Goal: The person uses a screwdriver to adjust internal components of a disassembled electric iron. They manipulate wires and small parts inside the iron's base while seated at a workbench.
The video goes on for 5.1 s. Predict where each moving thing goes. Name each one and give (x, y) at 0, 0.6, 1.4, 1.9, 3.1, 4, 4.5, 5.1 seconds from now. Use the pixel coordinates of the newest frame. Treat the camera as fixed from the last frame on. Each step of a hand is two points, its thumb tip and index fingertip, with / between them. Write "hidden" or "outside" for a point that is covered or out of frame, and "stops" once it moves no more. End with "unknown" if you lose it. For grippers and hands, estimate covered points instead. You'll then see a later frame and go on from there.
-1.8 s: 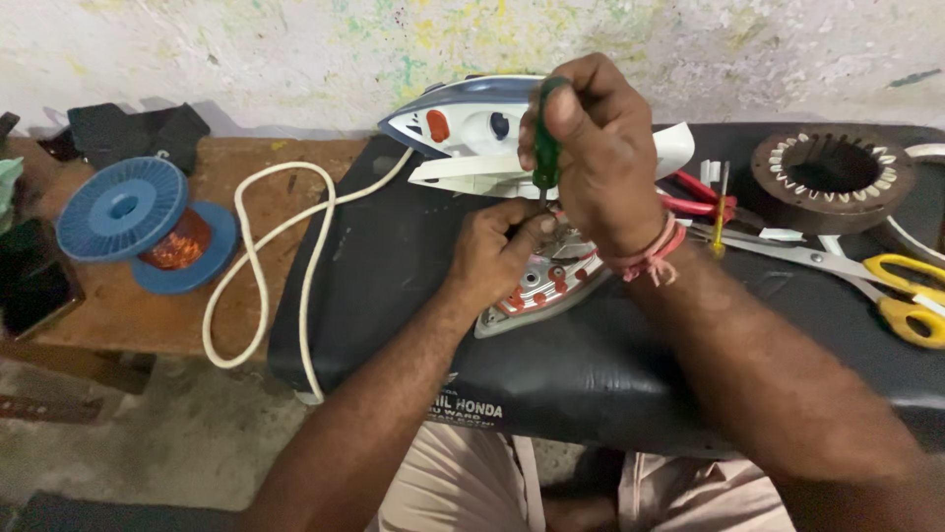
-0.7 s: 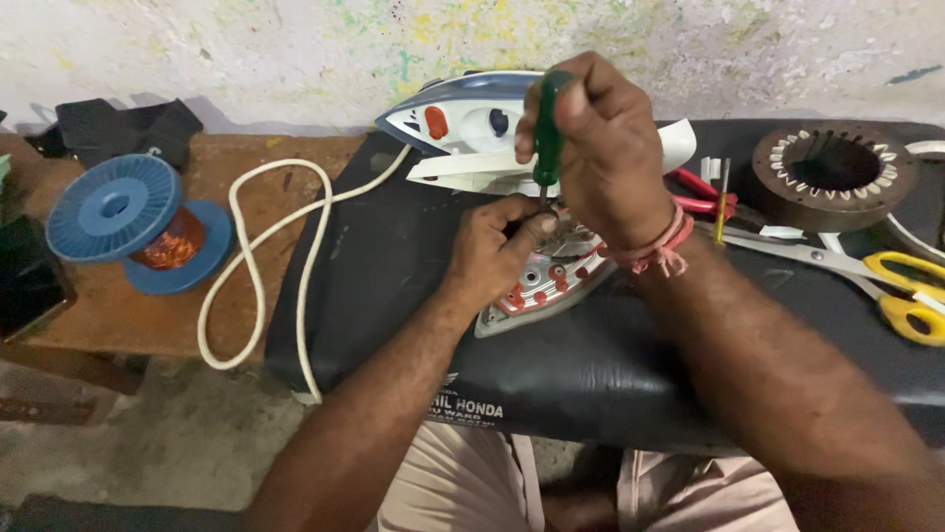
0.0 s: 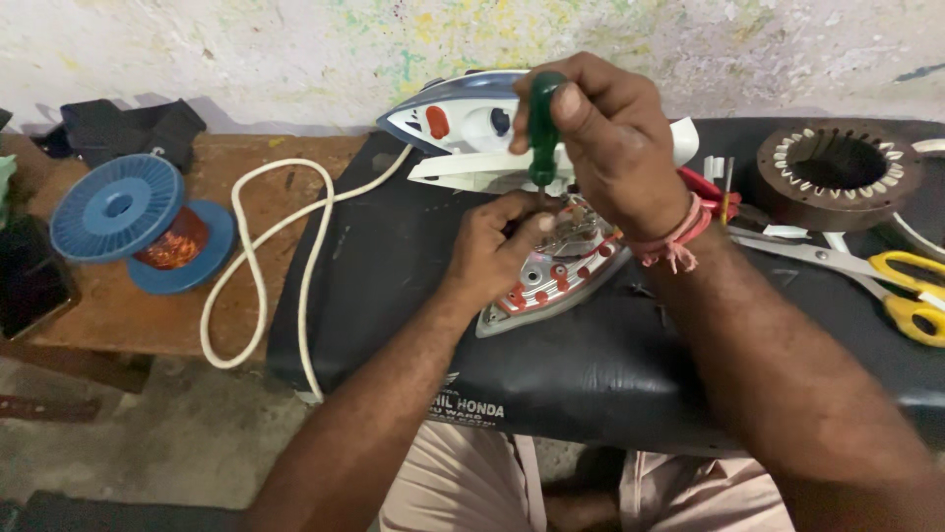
green-handled screwdriver: (543, 140) (547, 140) (555, 147) (564, 146) (558, 149) (553, 153) (562, 147) (565, 156)
left hand: (549, 221)/(557, 211) (551, 221)/(554, 210) (540, 256)/(524, 239) (534, 246)/(533, 237) (512, 242)/(531, 232) stops
right hand: (560, 96)/(525, 96) (527, 141)/(530, 58) (556, 141)/(551, 71) (551, 141)/(556, 71) (513, 194)/(520, 59) (523, 176)/(527, 66) (525, 166)/(532, 69) (521, 175)/(527, 82)

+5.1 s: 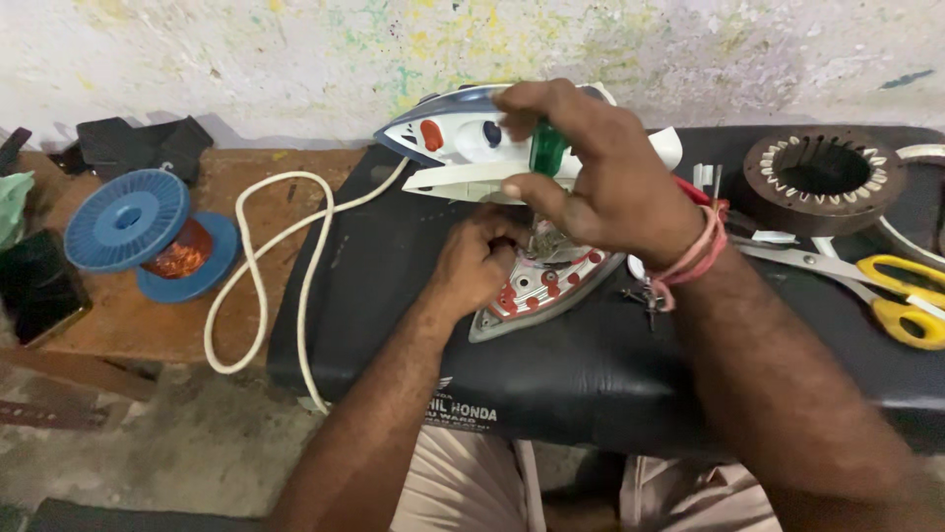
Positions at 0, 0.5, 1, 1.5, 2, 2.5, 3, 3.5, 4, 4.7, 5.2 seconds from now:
left hand: (506, 246)/(526, 239) (507, 246)/(526, 237) (529, 240)/(534, 222) (537, 233)/(540, 217) stops
right hand: (504, 183)/(503, 96) (503, 174)/(502, 90) (492, 193)/(502, 74) (493, 193)/(508, 75) (516, 184)/(529, 99) (503, 190)/(517, 96) (515, 190)/(532, 100) (516, 191)/(531, 107) (529, 166)/(528, 90) (488, 190)/(499, 96) (499, 229)/(491, 122)

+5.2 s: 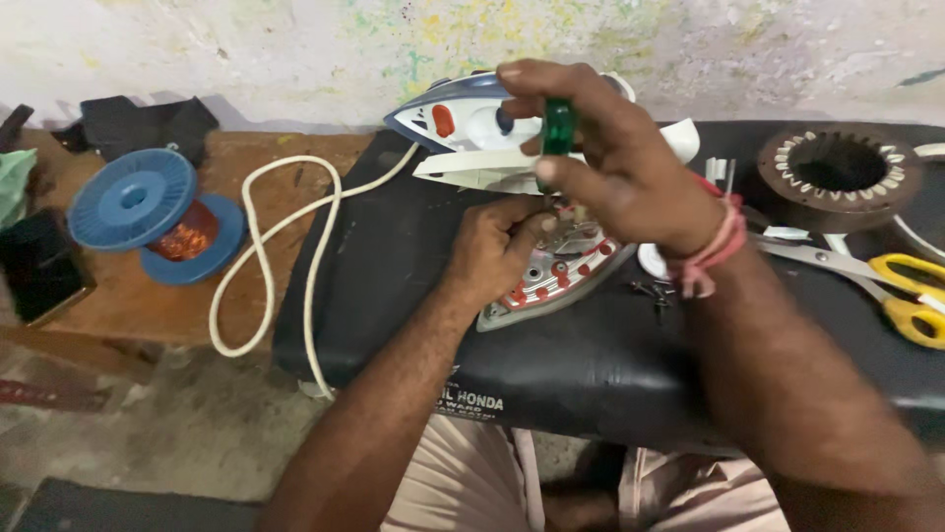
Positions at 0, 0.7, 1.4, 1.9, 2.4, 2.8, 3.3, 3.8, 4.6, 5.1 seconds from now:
green-handled screwdriver: (555, 148) (556, 142) (558, 160) (558, 163) (558, 167) (582, 160) (610, 152) (637, 145) (746, 279) (804, 264)
metal iron soleplate with red sealant: (555, 266) (558, 264) (557, 267) (544, 281) (557, 269) (553, 270) (550, 277) (564, 271) (572, 251) (564, 252)
white plastic iron cover: (508, 167) (508, 167) (508, 167) (508, 167) (508, 167) (508, 167) (508, 167) (508, 167) (561, 162) (563, 164)
blue and white iron body with cord: (484, 115) (484, 115) (484, 115) (484, 115) (484, 115) (484, 115) (484, 115) (484, 115) (502, 123) (509, 124)
left hand: (552, 218)/(553, 203) (551, 217)/(553, 208) (555, 218)/(549, 217) (548, 219)/(555, 207) (550, 221)/(555, 211) (547, 219)/(555, 214) (551, 215)/(555, 206) (559, 222)/(558, 210) (579, 313)/(560, 204) (553, 308)/(549, 217)
right hand: (519, 215)/(515, 105) (531, 157)/(521, 73) (519, 60)/(554, 128) (561, 20)/(552, 96) (505, 64)/(552, 100) (484, 49)/(529, 83) (507, 29)/(549, 61) (587, 152)/(599, 151) (745, 278)/(725, 236) (763, 260)/(773, 229)

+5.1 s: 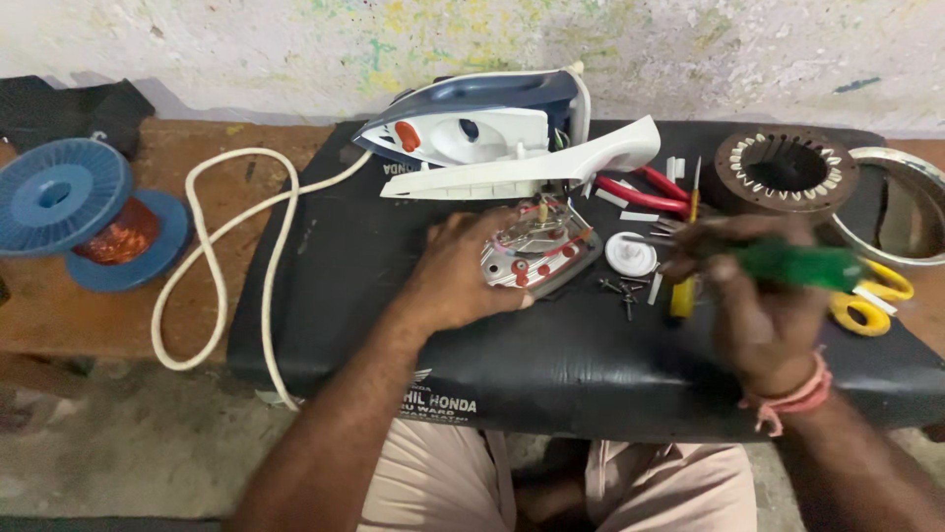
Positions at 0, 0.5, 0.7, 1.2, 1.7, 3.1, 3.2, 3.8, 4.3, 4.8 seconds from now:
green-handled screwdriver: (756, 262) (665, 303) (654, 302) (644, 297) (723, 258) (600, 140) (598, 140) (590, 141) (579, 165) (587, 154)
right hand: (720, 258)/(729, 228) (637, 296)/(650, 276) (625, 301)/(637, 282) (610, 295)/(626, 272) (669, 234)/(677, 235) (582, 153)/(630, 24) (580, 153)/(627, 27) (624, 26)/(590, 71) (599, 21)/(615, 96) outside/(612, 69)

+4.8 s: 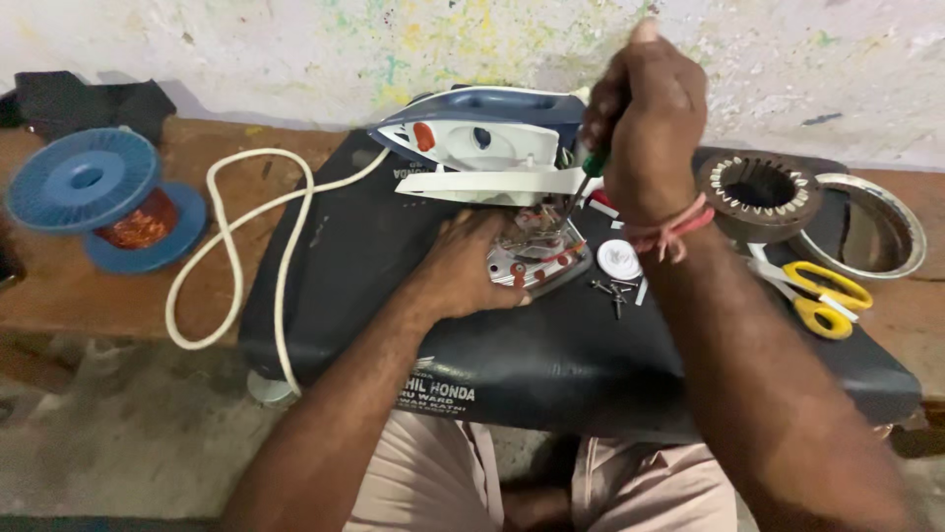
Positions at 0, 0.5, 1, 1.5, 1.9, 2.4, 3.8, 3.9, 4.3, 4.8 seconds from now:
green-handled screwdriver: (594, 163) (598, 157) (585, 163) (584, 161) (594, 173) (597, 174) (623, 156) stops
left hand: (521, 301)/(512, 231) (524, 301)/(508, 230) (524, 299)/(518, 233) (523, 296)/(518, 230) (523, 300)/(519, 236) (525, 299)/(521, 236) (552, 222)/(546, 213) (552, 223)/(546, 217) (553, 220)/(549, 214) (562, 221)/(535, 220)
right hand: (652, 27)/(618, 90) (645, 20)/(620, 76) (602, 33)/(616, 112) (637, 23)/(596, 86) (625, 46)/(625, 124) (619, 52)/(633, 130) (700, 53)/(640, 96) (701, 52)/(641, 96) (697, 54)/(638, 98) (696, 59)/(637, 102)

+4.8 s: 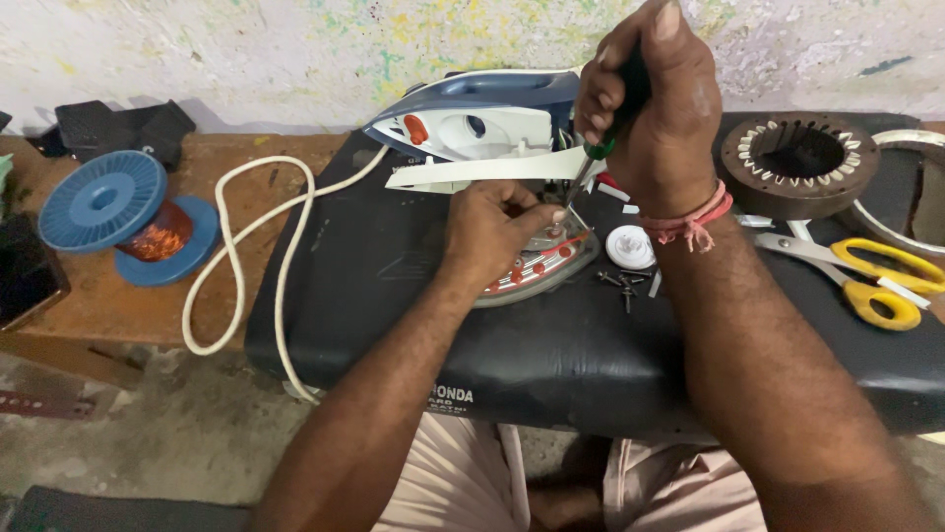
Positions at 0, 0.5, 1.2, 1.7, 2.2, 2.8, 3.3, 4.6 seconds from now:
metal iron soleplate with red sealant: (532, 259) (528, 258) (525, 258) (528, 258) (534, 257) (537, 256) (534, 263) (496, 227)
white plastic iron cover: (518, 168) (518, 168) (518, 168) (518, 168) (518, 168) (518, 168) (518, 168) (536, 121)
left hand: (560, 213)/(532, 214) (546, 210)/(552, 201) (546, 213)/(550, 203) (557, 216)/(534, 204) (547, 209)/(549, 197) (554, 214)/(540, 209) (568, 231)/(538, 193) (503, 175)/(504, 163)
right hand: (678, 17)/(619, 76) (681, 21)/(622, 77) (685, 22)/(625, 76) (691, 20)/(629, 77) (697, 15)/(634, 75) (596, 77)/(611, 75) (699, 214)/(692, 207) (560, 235)/(566, 194)

